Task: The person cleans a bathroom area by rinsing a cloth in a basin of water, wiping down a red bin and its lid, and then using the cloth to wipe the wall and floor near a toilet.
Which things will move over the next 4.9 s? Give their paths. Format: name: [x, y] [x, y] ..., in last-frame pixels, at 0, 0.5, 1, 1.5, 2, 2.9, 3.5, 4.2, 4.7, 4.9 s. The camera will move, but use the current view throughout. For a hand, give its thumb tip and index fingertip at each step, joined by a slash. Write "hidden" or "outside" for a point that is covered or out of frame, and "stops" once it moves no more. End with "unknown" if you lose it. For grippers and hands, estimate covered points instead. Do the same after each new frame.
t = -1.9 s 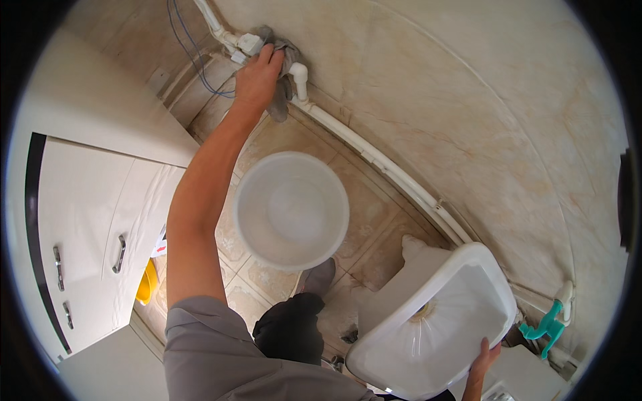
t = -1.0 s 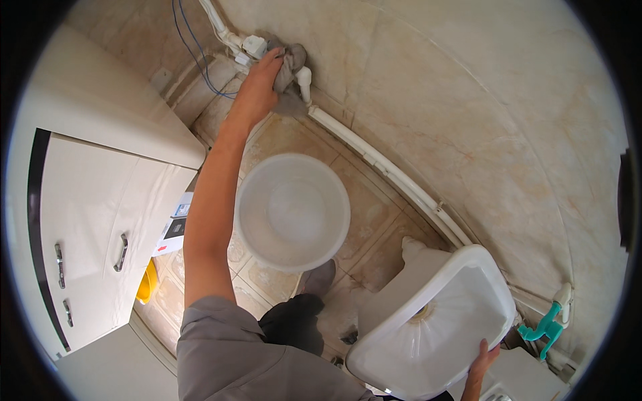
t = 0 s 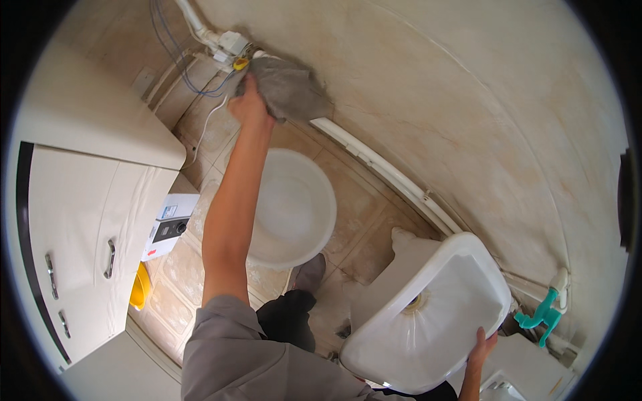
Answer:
gray cloth: [286, 88] [390, 102] hidden [449, 229] [456, 280] [396, 272] [394, 271] [394, 254] [457, 275] [466, 286]
left hand: [249, 71]/[248, 75] [408, 123]/[383, 93] unknown
right hand: [481, 329]/[489, 319] [481, 328]/[489, 320] [477, 325]/[484, 314] [474, 308]/[483, 307] [557, 308]/[557, 289] [459, 328]/[461, 325] [467, 318]/[470, 317] [472, 311]/[473, 309] [530, 313]/[534, 301] [536, 305]/[541, 297]

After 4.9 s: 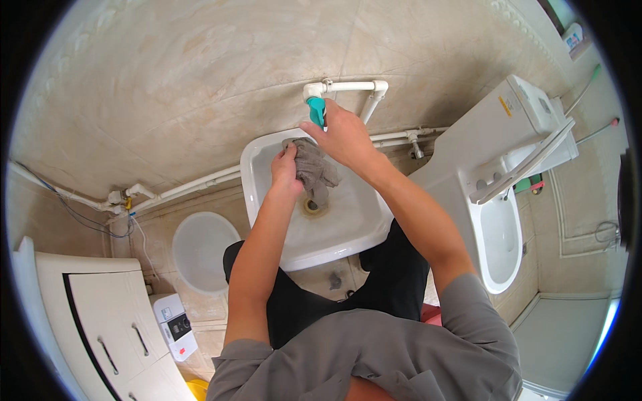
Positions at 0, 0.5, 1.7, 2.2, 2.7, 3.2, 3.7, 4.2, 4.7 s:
gray cloth: [313, 170] [316, 161] [318, 169] [319, 170] [293, 168] [314, 170] [300, 165] [321, 165] [321, 173]
left hand: [290, 143]/[298, 143] [308, 154]/[304, 143] [302, 153]/[320, 163] [303, 151]/[314, 156] [283, 149]/[305, 154] [301, 150]/[311, 151] [295, 154]/[305, 157] [304, 147]/[311, 148] [289, 158]/[285, 152]
right hand: [306, 123]/[323, 114] [320, 114]/[328, 117] [319, 157]/[325, 146] [323, 143]/[324, 151] [289, 161]/[299, 151] [324, 144]/[324, 157] [296, 153]/[302, 146] [332, 138]/[335, 147] [317, 160]/[328, 138]

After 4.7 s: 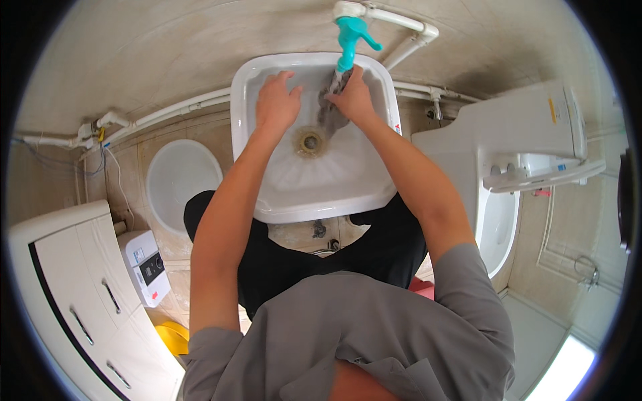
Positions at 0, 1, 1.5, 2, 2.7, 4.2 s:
gray cloth: [332, 108] [280, 158] [280, 132] [269, 173] [331, 71] [357, 97]
left hand: [299, 85]/[294, 76] [254, 115]/[263, 118] [262, 107]/[279, 87] [254, 105]/[261, 73] [246, 105]/[247, 75] [242, 108]/[244, 77]
right hand: [331, 93]/[349, 70] [290, 172]/[277, 150] [279, 121]/[282, 115] [267, 162]/[264, 160] [314, 91]/[318, 86] [356, 87]/[349, 81]

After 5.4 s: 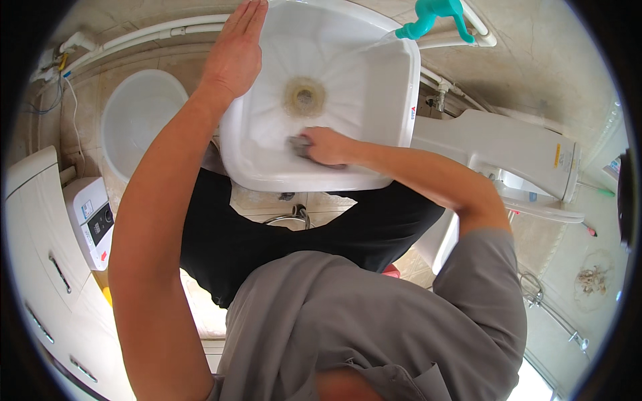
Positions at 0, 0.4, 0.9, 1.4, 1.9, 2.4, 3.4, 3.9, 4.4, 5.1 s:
gray cloth: [302, 146] [345, 154] [308, 122] [340, 48] [330, 46] [329, 61] [323, 65] [332, 68] [323, 39] [335, 53]
left hand: [248, 38]/[266, 2] [245, 38]/[258, 2] [252, 40]/[267, 6] [336, 32]/[335, 44] [305, 5]/[307, 11] [330, 22]/[325, 43] [307, 17]/[328, 33] [351, 44]/[352, 46] [323, 29]/[340, 43] [340, 59]/[325, 46]
right hand: [301, 151]/[304, 150] [358, 159]/[346, 154] [319, 120]/[302, 113] [347, 42]/[353, 32] [351, 48]/[360, 50] [341, 31]/[355, 15] [275, 52]/[291, 45] [349, 41]/[332, 47] [316, 41]/[329, 29] [357, 36]/[366, 41]

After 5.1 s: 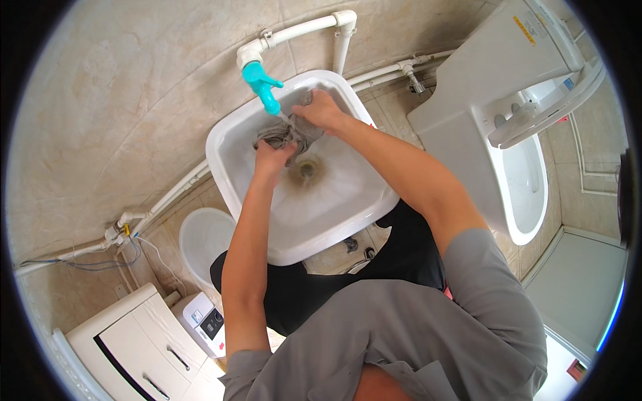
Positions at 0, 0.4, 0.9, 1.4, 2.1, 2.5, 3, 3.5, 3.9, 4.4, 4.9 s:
gray cloth: [291, 131] [284, 122] [276, 140] [271, 136] [283, 133] [286, 114] [287, 128] [295, 126] [289, 127] [295, 123] [286, 134]
left hand: [293, 136]/[282, 131] [284, 132]/[276, 128] [252, 122]/[261, 122] [264, 122]/[281, 122] [264, 119]/[269, 118] [269, 121]/[260, 125] [263, 115]/[260, 96] [260, 126]/[246, 115] [280, 112]/[285, 103] [293, 110]/[277, 93] [283, 111]/[266, 92]
right hand: [292, 107]/[307, 99] [275, 99]/[285, 96] [276, 116]/[268, 132] [264, 127]/[271, 119] [295, 100]/[303, 110] [317, 93]/[306, 77] [298, 92]/[301, 113] [307, 84]/[299, 62] [293, 127]/[267, 94] [307, 103]/[290, 81] [281, 122]/[286, 96]

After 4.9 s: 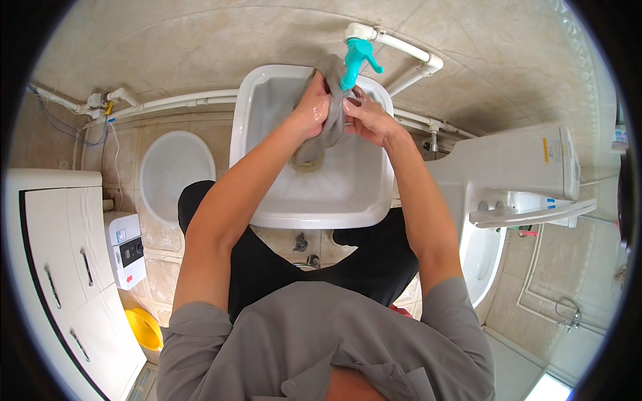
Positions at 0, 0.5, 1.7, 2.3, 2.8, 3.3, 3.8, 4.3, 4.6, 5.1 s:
gray cloth: [329, 112] [334, 108] [325, 98] [331, 118] [313, 116] [327, 118] [316, 123] [308, 135] [309, 140] [335, 145]
teal faucet handle: [370, 58] [370, 58] [370, 58] [370, 58] [370, 58] [370, 58] [370, 58] [358, 44] stops
left hand: [343, 93]/[339, 70] [334, 92]/[328, 82] [331, 119]/[326, 103] [338, 91]/[337, 86] [325, 97]/[319, 101] [330, 91]/[326, 94] [317, 98]/[304, 101] [309, 105]/[297, 110] [310, 109]/[298, 114] [328, 107]/[335, 118]
right hand: [338, 100]/[345, 84] [367, 75]/[363, 83] [363, 80]/[351, 77] [340, 93]/[312, 106] [309, 135]/[316, 123] [370, 109]/[376, 92] [401, 68]/[403, 61] [360, 44]/[365, 41] [356, 37]/[362, 31] [356, 127]/[324, 127]

